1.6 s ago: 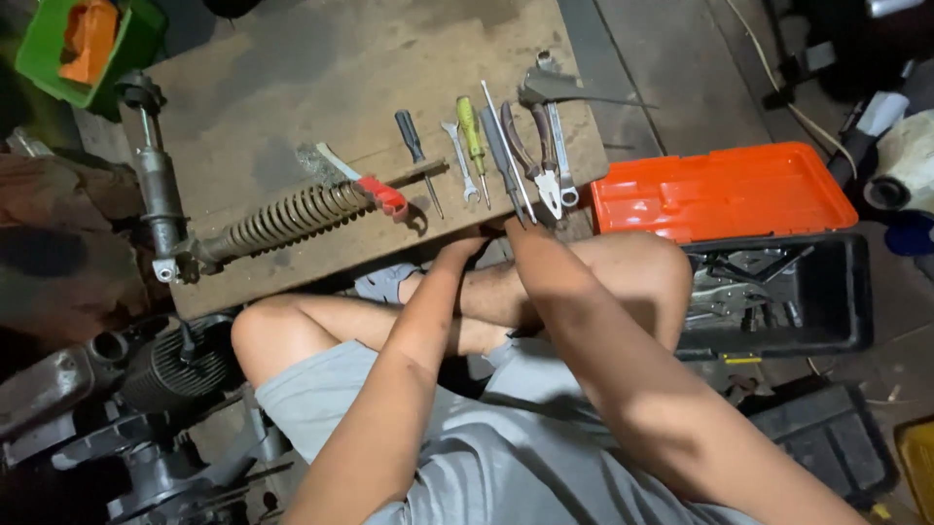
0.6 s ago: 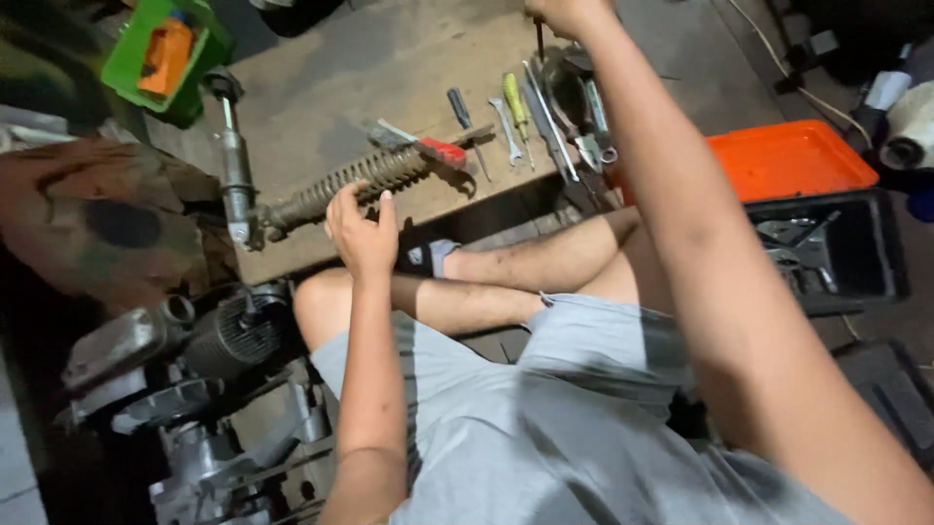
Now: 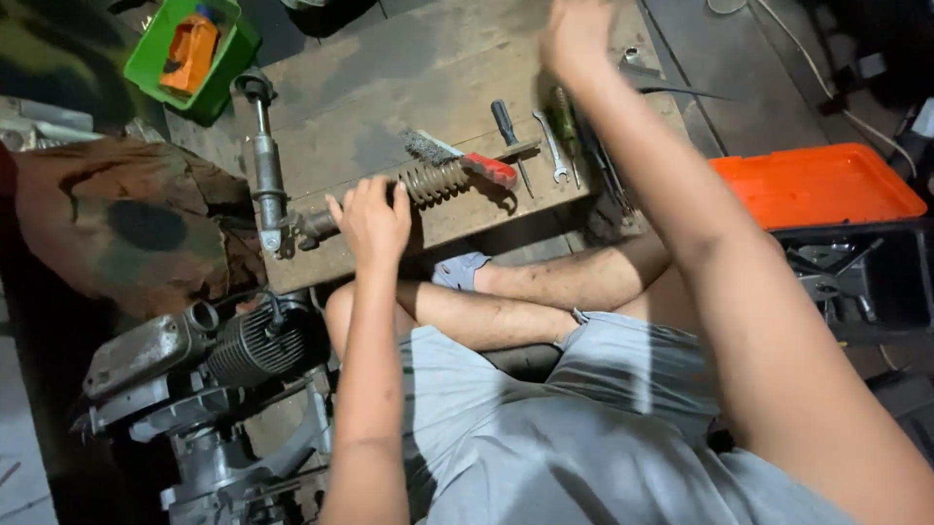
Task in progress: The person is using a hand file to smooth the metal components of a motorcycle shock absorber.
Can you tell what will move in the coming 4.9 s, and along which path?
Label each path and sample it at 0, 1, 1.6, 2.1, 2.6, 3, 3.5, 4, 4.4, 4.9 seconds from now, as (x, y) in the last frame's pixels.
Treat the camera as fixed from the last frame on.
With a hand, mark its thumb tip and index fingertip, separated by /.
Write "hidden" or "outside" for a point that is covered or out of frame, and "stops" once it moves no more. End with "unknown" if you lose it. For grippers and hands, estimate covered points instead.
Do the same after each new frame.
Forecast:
wire brush with red handle: (464, 157) (408, 172) (391, 199) (403, 189) (402, 194) (408, 201) (408, 213) (411, 198) (413, 204) (411, 216)
rusty coil-spring shock absorber: (404, 193) (386, 197) (390, 189) (392, 181) (393, 186) stops
left hand: (400, 184)/(390, 183) (388, 169)/(379, 179) (388, 157)/(385, 165) (386, 151)/(385, 160) (387, 154)/(388, 163) (389, 155)/(389, 163) (390, 158)/(392, 164) stops
right hand: (549, 23)/(553, 37) (450, 188)/(463, 176) (443, 212)/(433, 167) (451, 203)/(441, 164) (451, 205)/(441, 169) (455, 207)/(445, 172) (458, 217)/(447, 182) (458, 207)/(450, 174) (465, 212)/(458, 180) (463, 224)/(457, 190)

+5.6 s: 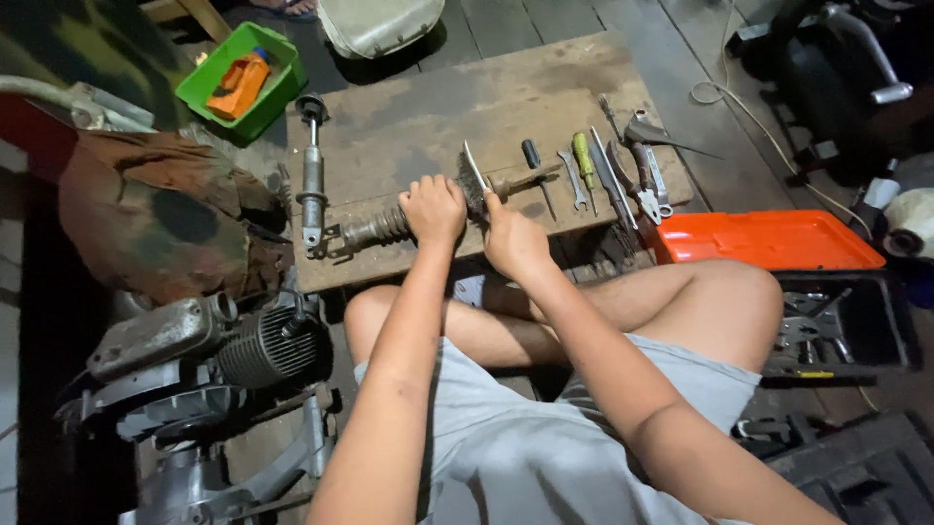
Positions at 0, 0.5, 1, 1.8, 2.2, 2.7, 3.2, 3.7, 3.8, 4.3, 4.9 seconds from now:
wire brush with red handle: (483, 185) (486, 191) (485, 192) (485, 185) (490, 190) (491, 204) (492, 189) (489, 199) stops
right hand: (497, 226)/(490, 197) (500, 231)/(495, 200) (501, 228)/(493, 198) (516, 239)/(504, 209) (512, 235)/(502, 204) (513, 245)/(501, 211) (510, 235)/(502, 203) (511, 241)/(500, 207) (509, 235)/(500, 202) (510, 244)/(499, 210) (512, 239)/(505, 209)

